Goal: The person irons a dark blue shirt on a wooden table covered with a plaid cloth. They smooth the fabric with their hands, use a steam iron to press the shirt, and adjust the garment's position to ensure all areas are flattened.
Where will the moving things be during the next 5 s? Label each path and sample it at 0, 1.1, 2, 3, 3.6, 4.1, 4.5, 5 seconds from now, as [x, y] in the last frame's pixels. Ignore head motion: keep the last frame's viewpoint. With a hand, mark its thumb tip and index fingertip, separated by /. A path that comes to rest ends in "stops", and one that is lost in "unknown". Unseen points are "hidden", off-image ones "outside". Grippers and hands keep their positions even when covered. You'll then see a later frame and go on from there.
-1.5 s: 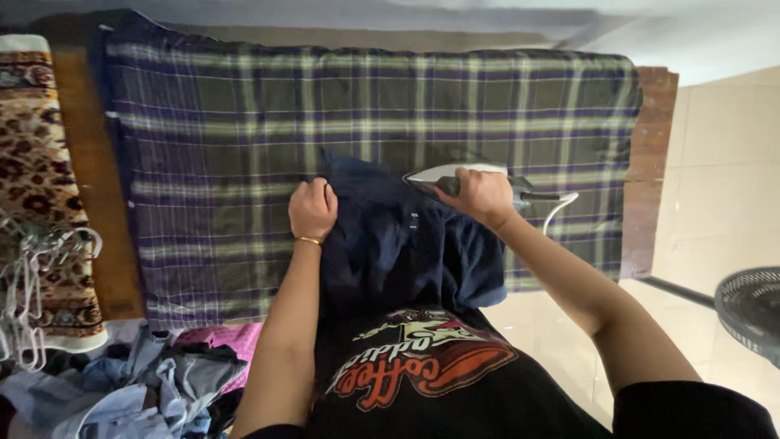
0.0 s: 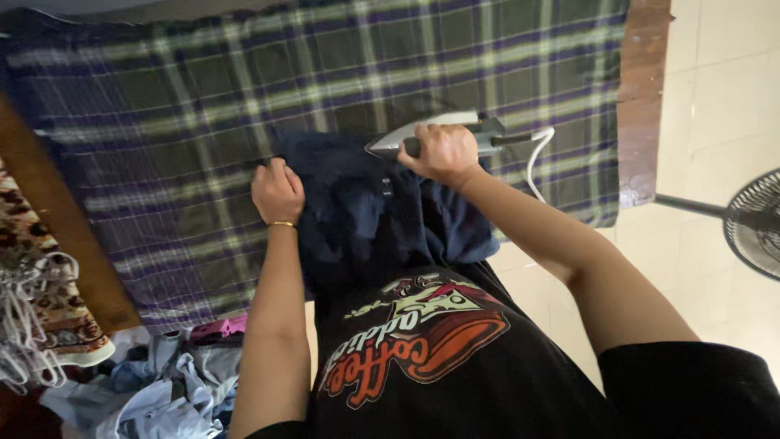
grey and white steam iron: [435, 139] [433, 146] [374, 144] [352, 138] [331, 137] [321, 140] [312, 136] [311, 128]
dark blue shirt: [384, 213] [381, 218] [376, 219] [373, 213] [366, 220] stops
left hand: [287, 168]/[283, 164] [291, 166]/[287, 166] [284, 165]/[281, 168] [270, 156]/[264, 157] [273, 187]/[271, 196] stops
right hand: [400, 146]/[424, 141] [402, 149]/[429, 151] [340, 145]/[368, 139] [325, 154]/[341, 133] [318, 164]/[324, 136] [304, 162]/[316, 143] [296, 158]/[308, 137] [293, 145]/[307, 132]

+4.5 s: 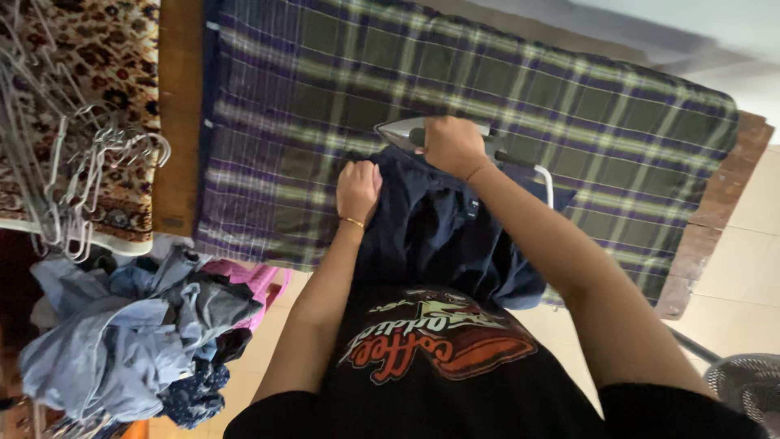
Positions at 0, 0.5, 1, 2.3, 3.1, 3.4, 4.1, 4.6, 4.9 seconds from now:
grey and white steam iron: [439, 139] [439, 132] [439, 123] [446, 137] [464, 150] [470, 146] [501, 170] [511, 179] [516, 178]
left hand: [379, 165]/[371, 173] [378, 165]/[372, 171] [373, 156]/[365, 161] [376, 161]/[370, 166] [374, 159]/[367, 166] [376, 161]/[370, 165] [377, 164]/[372, 168] [369, 148]/[364, 159] [382, 152]/[365, 155]
right hand: [416, 152]/[433, 138] [417, 139]/[433, 133] [419, 129]/[433, 120] [421, 147]/[439, 136] [442, 160]/[458, 147] [450, 158]/[467, 147] [478, 181]/[492, 170] [486, 188]/[504, 176] [492, 184]/[509, 173]

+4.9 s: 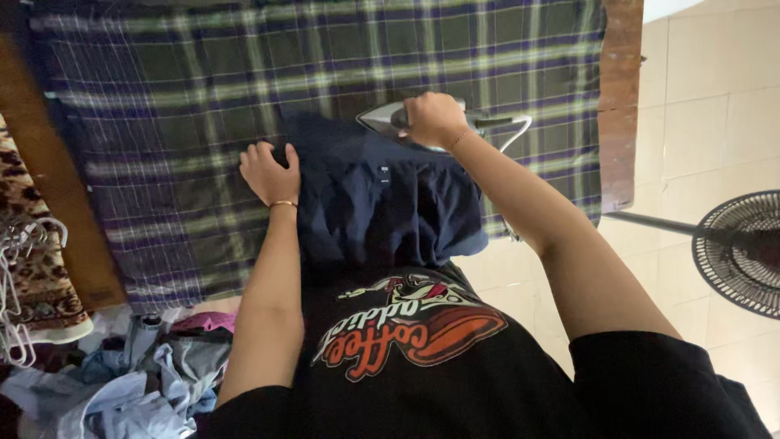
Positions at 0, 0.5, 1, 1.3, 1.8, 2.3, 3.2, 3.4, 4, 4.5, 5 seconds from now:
grey and white steam iron: [420, 122] [474, 128] [446, 135] [412, 137] [377, 136] [355, 133] [313, 132] [296, 126] [408, 127] [459, 145] [317, 131]
dark blue shirt: [384, 198] [386, 196] [383, 199] [380, 202] [371, 205] [370, 206] [366, 206] [364, 206] [374, 200] [369, 199] [364, 209]
left hand: [288, 143]/[273, 153] [289, 147]/[277, 150] [282, 146]/[276, 152] [282, 148]/[274, 151] [275, 149]/[271, 153] [274, 152]/[272, 152] [274, 156]/[271, 154] [274, 156]/[268, 152] [275, 150]/[272, 147] [274, 160]/[269, 158] [274, 158]/[267, 155]
right hand: [400, 136]/[413, 119] [457, 142]/[473, 125] [433, 148]/[453, 134] [404, 155]/[419, 134] [376, 149]/[388, 131] [359, 149]/[372, 133] [322, 148]/[331, 126] [303, 134]/[316, 116] [406, 142]/[424, 129] [456, 158]/[469, 144] [324, 143]/[333, 126]

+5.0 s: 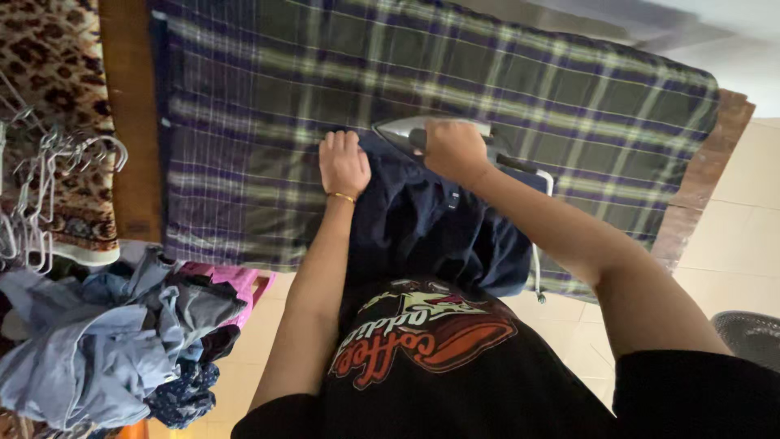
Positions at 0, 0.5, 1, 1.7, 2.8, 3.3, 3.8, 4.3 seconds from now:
grey and white steam iron: [436, 139] [519, 158] [617, 185] [645, 196] stops
dark blue shirt: [436, 222] [447, 218] [449, 209] [455, 205] [449, 208] [445, 211] [460, 219] [460, 219]
left hand: [360, 148]/[355, 143] [360, 140]/[356, 139] [359, 134]/[356, 133] [378, 121]/[372, 106] [369, 110]/[363, 101] [374, 108]/[375, 102] [460, 193]/[469, 158] [398, 160]/[391, 130]
right hand: [418, 148]/[431, 134] [485, 169]/[505, 156] [587, 179]/[612, 174] [538, 182]/[545, 169] [539, 182]/[539, 175] [528, 179]/[533, 179] [461, 197]/[483, 168] [589, 181]/[615, 169]

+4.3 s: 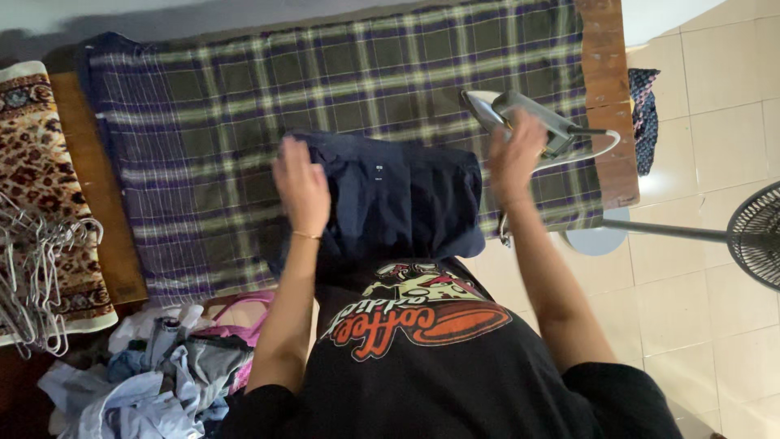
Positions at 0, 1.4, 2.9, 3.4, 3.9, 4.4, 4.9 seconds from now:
grey and white steam iron: [522, 126] [384, 158] [314, 133] [311, 131] [312, 129] [318, 134] [350, 135]
dark blue shirt: [390, 201] [372, 216] [349, 206] [354, 208] [358, 210] stops
left hand: [316, 166]/[298, 143] [288, 145]/[282, 158] [272, 151]/[273, 163] [277, 154]/[278, 165] stops
right hand: [499, 129]/[513, 109] [381, 174]/[394, 154] [316, 147]/[332, 129] [312, 149]/[326, 129] [307, 145]/[323, 127] [312, 150]/[327, 132] [345, 150]/[361, 131]

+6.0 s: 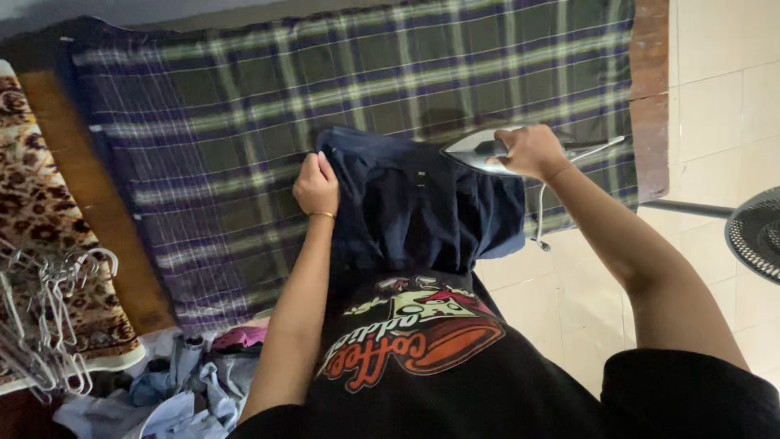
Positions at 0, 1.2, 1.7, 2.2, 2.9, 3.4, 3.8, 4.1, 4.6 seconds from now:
grey and white steam iron: [500, 151] [493, 150] [382, 138] [494, 158] [608, 146] stops
dark blue shirt: [417, 207] [415, 208] [408, 209] [411, 209] [428, 202] [437, 219] [439, 222] [439, 218] [432, 214]
left hand: [322, 152]/[320, 166] [319, 150]/[317, 164] [318, 151]/[317, 162] [313, 150]/[312, 163] [346, 160]/[330, 148] [426, 207]/[430, 191] [421, 203]/[426, 191] [400, 214]/[403, 207] [416, 192]/[413, 180]
right hand: [487, 164]/[504, 147] [476, 162]/[492, 142] [368, 147]/[379, 129] [473, 164]/[485, 137] [505, 161]/[526, 154] [475, 195]/[477, 189] [477, 201]/[481, 191] [494, 205]/[506, 192] [412, 182]/[417, 173]

